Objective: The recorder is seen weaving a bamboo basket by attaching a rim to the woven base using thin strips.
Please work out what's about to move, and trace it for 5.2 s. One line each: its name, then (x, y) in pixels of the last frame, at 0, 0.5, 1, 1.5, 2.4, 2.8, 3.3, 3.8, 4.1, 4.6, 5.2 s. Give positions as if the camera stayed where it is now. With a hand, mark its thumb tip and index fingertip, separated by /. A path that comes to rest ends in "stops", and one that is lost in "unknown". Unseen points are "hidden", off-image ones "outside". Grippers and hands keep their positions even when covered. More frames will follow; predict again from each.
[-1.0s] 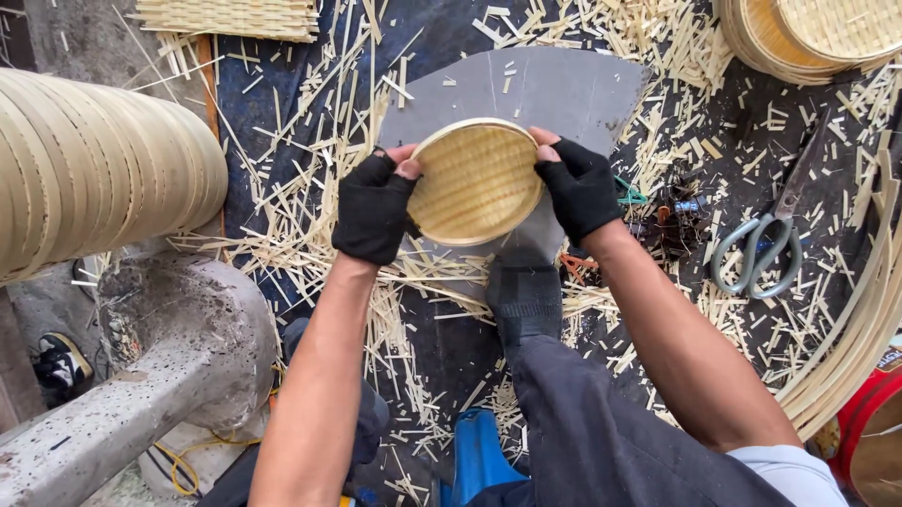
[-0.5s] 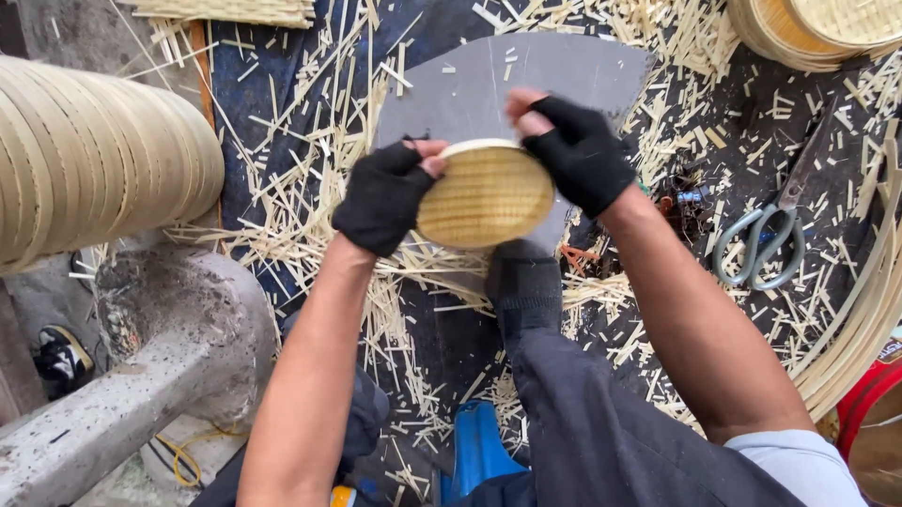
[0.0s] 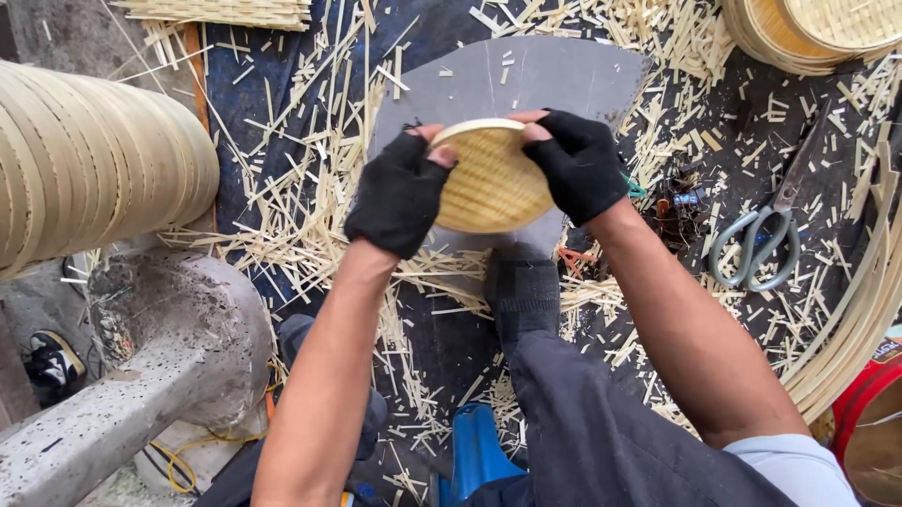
round woven bamboo basket: (489, 176) (500, 201) (522, 213) (502, 182) (481, 174) (469, 166) (474, 190) (502, 204) (502, 205) (508, 210) (496, 210)
left hand: (453, 151)/(451, 136) (488, 175)/(487, 151) (497, 201)/(508, 175) (458, 160)/(466, 140) (414, 186)/(415, 164) (401, 175)/(400, 155) (422, 159)/(419, 145) (477, 175)/(468, 145) (483, 172)/(478, 154) (485, 182)/(485, 166) (484, 212)/(478, 188)
right hand: (521, 140)/(512, 131) (505, 161)/(496, 148) (548, 189)/(528, 171) (551, 153)/(548, 119) (551, 181)/(548, 158) (540, 195)/(538, 169) (504, 211)/(495, 175) (501, 169)/(494, 139) (501, 165)/(501, 146) (510, 178)/(519, 159) (512, 226)/(526, 210)

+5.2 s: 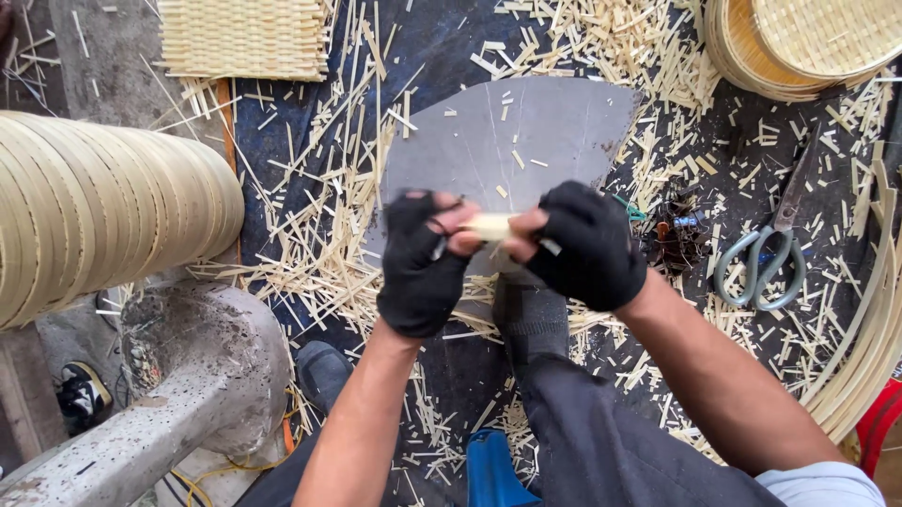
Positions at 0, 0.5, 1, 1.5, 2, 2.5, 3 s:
round woven bamboo basket: (492, 230) (483, 202) (502, 232) (509, 244) (460, 183) (555, 193) outside
left hand: (480, 232)/(474, 210) (416, 221)/(413, 200) (478, 224)/(480, 195) (491, 238)/(498, 218) (401, 214)/(407, 192) (496, 259)/(489, 240) (527, 284)/(492, 229)
right hand: (508, 244)/(519, 229) (566, 195)/(574, 166) (533, 212)/(518, 193) (522, 232)/(509, 214) (544, 242)/(542, 233) (621, 229)/(631, 218) outside

